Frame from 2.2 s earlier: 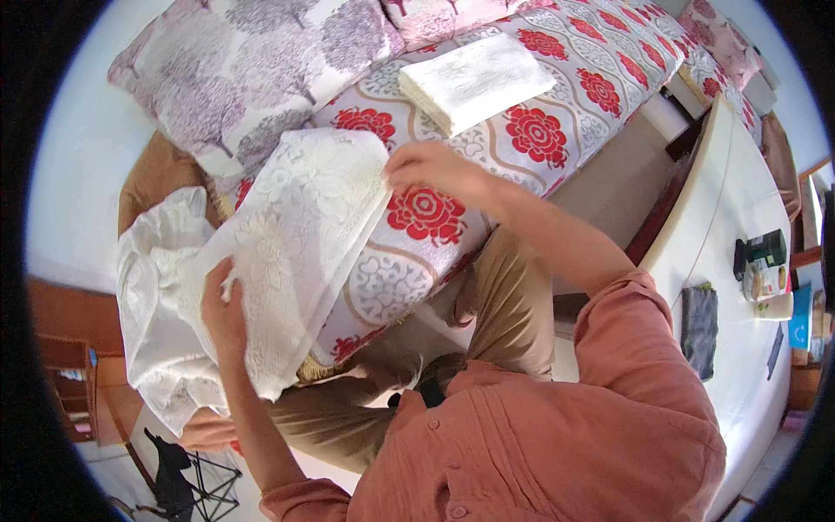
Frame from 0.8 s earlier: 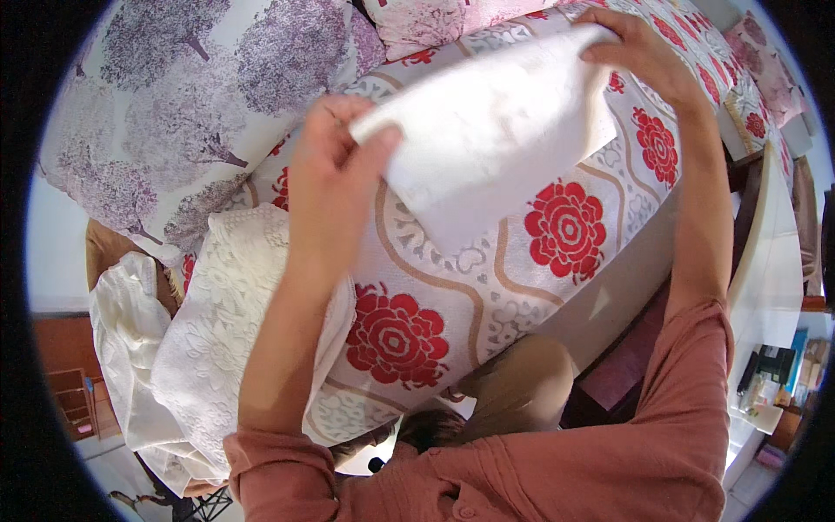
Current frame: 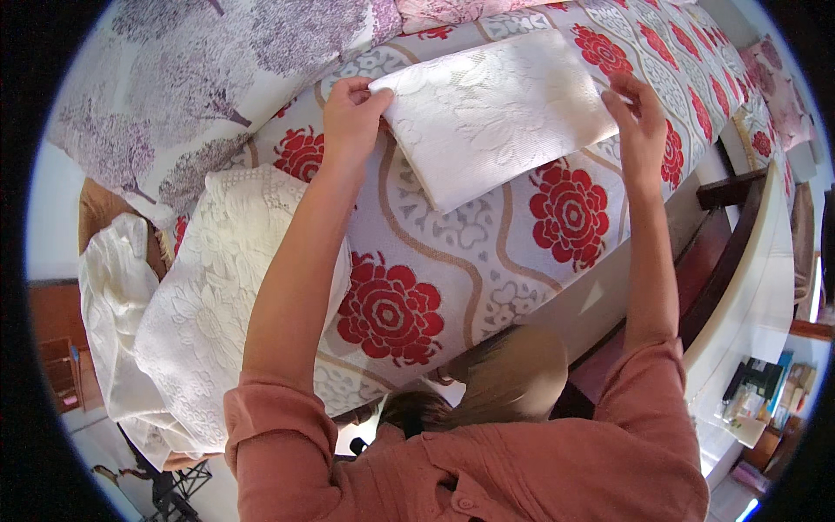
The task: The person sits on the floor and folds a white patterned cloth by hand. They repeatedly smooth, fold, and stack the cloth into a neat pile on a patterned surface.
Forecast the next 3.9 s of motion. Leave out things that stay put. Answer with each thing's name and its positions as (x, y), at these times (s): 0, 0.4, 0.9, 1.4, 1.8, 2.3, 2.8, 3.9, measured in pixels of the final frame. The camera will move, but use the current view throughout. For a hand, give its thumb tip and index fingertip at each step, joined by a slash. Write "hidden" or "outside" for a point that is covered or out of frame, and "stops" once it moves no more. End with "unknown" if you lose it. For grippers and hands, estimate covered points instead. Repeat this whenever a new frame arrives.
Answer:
white floral lace cloth with scalloped edge: (222, 300) (222, 300) (222, 300) (222, 300) (222, 300) (222, 300) (222, 300) (220, 356)
stack of folded white cloths: (493, 115) (483, 114) (507, 90) (510, 116) (504, 108) (554, 66) (537, 68) (542, 65)
left hand: (388, 88)/(373, 83) (410, 172)/(422, 168) (452, 68)/(452, 58) (445, 144)/(412, 113) (437, 114)/(423, 114) (482, 48)/(453, 44) (511, 89)/(492, 49) (244, 425)/(237, 419)
right hand: (599, 97)/(607, 76) (504, 142)/(497, 126) (577, 137)/(535, 133) (600, 125)/(606, 113) (573, 84)/(567, 84) (625, 57)/(635, 53) (563, 69)/(558, 48) (354, 211)/(366, 201)

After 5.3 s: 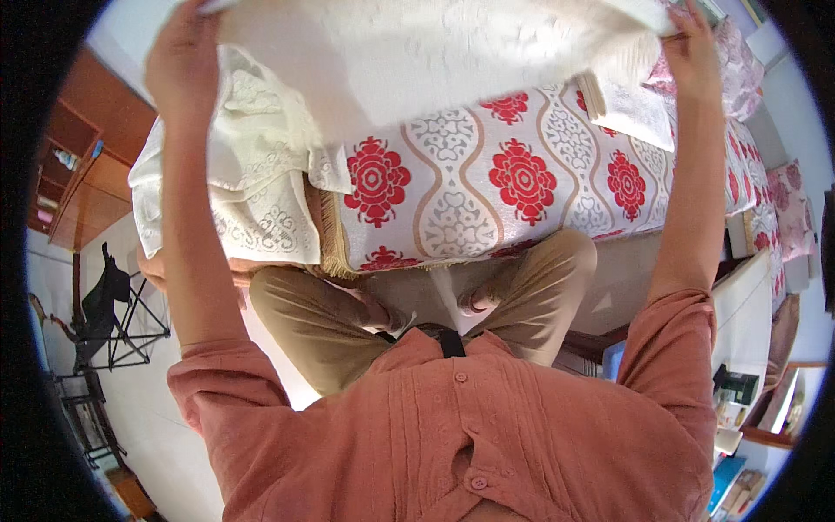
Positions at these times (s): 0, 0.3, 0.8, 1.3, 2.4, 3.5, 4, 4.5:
white floral lace cloth with scalloped edge: (424, 59) (457, 84) (439, 169) (435, 164) (441, 167) (391, 180) (364, 181) (378, 183)
left hand: (212, 21)/outside (189, 138)/(200, 100) (364, 192)/(367, 173) (419, 169)/(414, 144) (418, 168)/(414, 142) (301, 131)/(289, 115) (295, 174)/(274, 161) (302, 193)/(302, 160)
right hand: (669, 17)/(670, 0) (655, 111)/(661, 90) (574, 163)/(572, 160) (557, 131)/(561, 132) (552, 129)/(568, 114) (720, 252)/(748, 203) (636, 195)/(660, 136) (681, 197)/(722, 137)

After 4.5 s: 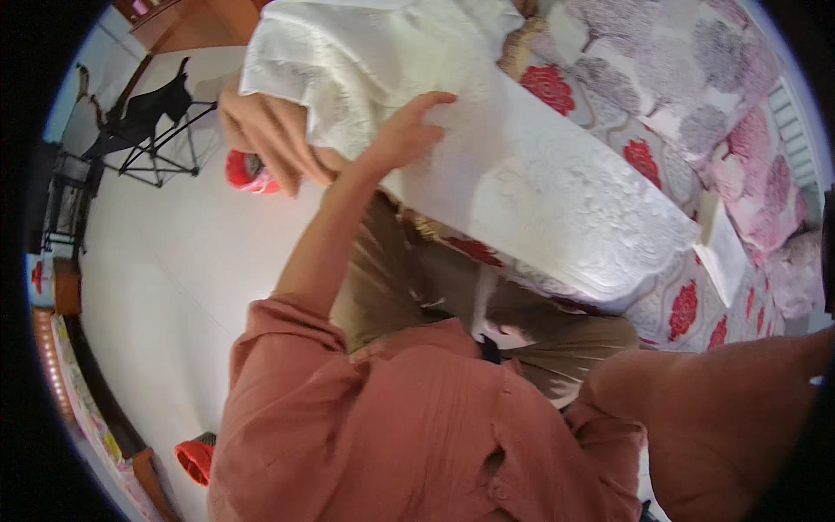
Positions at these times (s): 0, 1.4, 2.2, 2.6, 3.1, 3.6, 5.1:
white floral lace cloth with scalloped edge: (515, 176) (610, 235) (619, 242) (645, 238) (671, 170) (629, 175) (592, 185)
left hand: (437, 136)/(452, 105) (585, 151)/(584, 126) (608, 169)/(605, 157) (601, 157)/(609, 145) (617, 33)/(621, 18) (499, 177)/(526, 159) (554, 192)/(563, 165)
right hand: (760, 367)/(799, 350) (682, 225)/(687, 216) (692, 226)/(689, 219) (724, 248)/(727, 247) (767, 209)/(772, 200) (680, 270)/(685, 255) (606, 257)/(617, 241)

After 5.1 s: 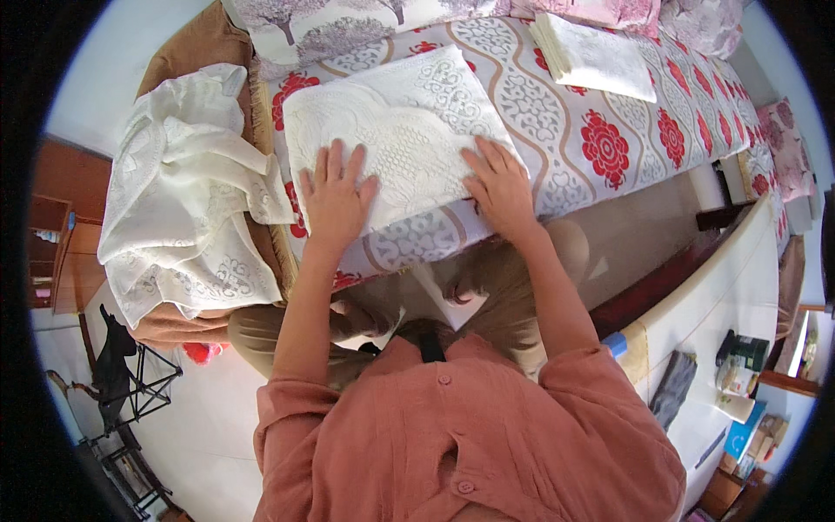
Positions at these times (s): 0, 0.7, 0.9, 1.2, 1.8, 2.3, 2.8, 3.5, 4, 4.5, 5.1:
white floral lace cloth with scalloped edge: (398, 137) (396, 145) (399, 144) (402, 143) (399, 144) (403, 143) (402, 143) (412, 138) (423, 134) stops
left hand: (369, 178)/(356, 149) (312, 105)/(312, 88) (317, 94)/(314, 84) (330, 96)/(323, 88) (327, 95)/(322, 87) (331, 89)/(326, 78) (498, 263)/(504, 243) (468, 145)/(476, 135) (475, 156)/(477, 148) (485, 152)/(496, 135) (487, 159)/(487, 148)
right hand: (471, 182)/(469, 158) (470, 185)/(469, 155) (471, 186)/(469, 157) (470, 183)/(471, 158) (448, 133)/(452, 130) (447, 136)/(453, 133) (491, 147)/(493, 143) (515, 164)/(514, 155) (526, 153)/(519, 157) stops

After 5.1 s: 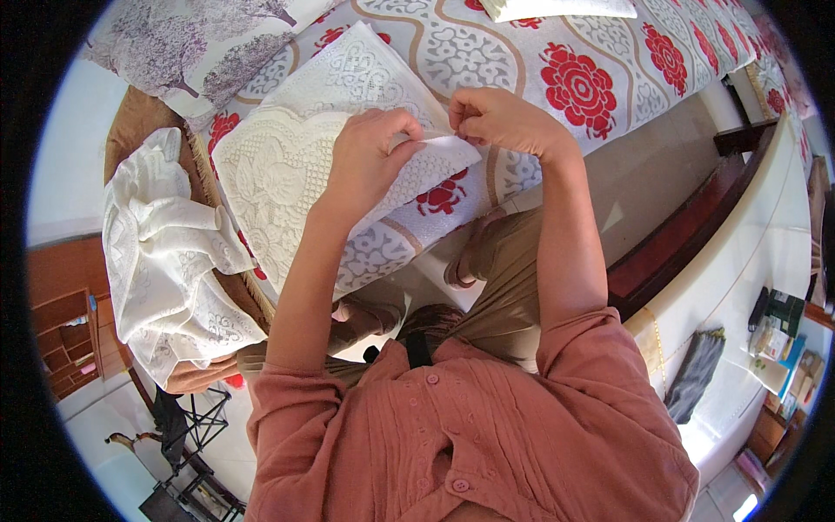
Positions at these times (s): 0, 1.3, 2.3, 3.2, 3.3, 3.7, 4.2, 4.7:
white floral lace cloth with scalloped edge: (324, 150) (323, 155) (302, 174) (330, 161) (326, 162) (322, 160) (327, 152) (319, 156)
left hand: (418, 147)/(413, 135) (320, 179)/(289, 157) unknown
right hand: (462, 127)/(459, 125) (361, 147)/(360, 133) (396, 120)/(389, 108) (460, 139)/(462, 126) (463, 143)/(470, 129) (415, 137)/(419, 138) (459, 134)/(467, 131) (421, 141)/(424, 138)

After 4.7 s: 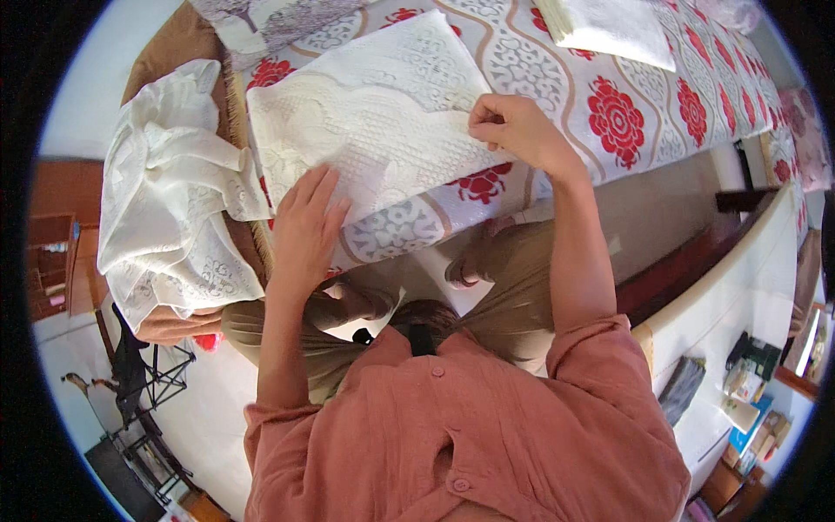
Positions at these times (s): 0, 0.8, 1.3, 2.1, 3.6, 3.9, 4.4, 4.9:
white floral lace cloth with scalloped edge: (372, 120) (365, 126) (362, 127) (369, 121) (400, 140) stops
left hand: (342, 204)/(336, 170) (279, 139)/(265, 120) (284, 95)/(279, 71) (319, 98)/(301, 76) (321, 201)/(313, 177) (324, 204)/(313, 178) (321, 198)/(311, 174) (315, 191)/(307, 165)
right hand: (473, 132)/(475, 130) (436, 144)/(446, 145) (435, 134)/(444, 139) (428, 131)/(436, 130) (364, 115)/(373, 78) (458, 66)/(474, 46) (463, 113)/(463, 95) (354, 266)/(340, 238)

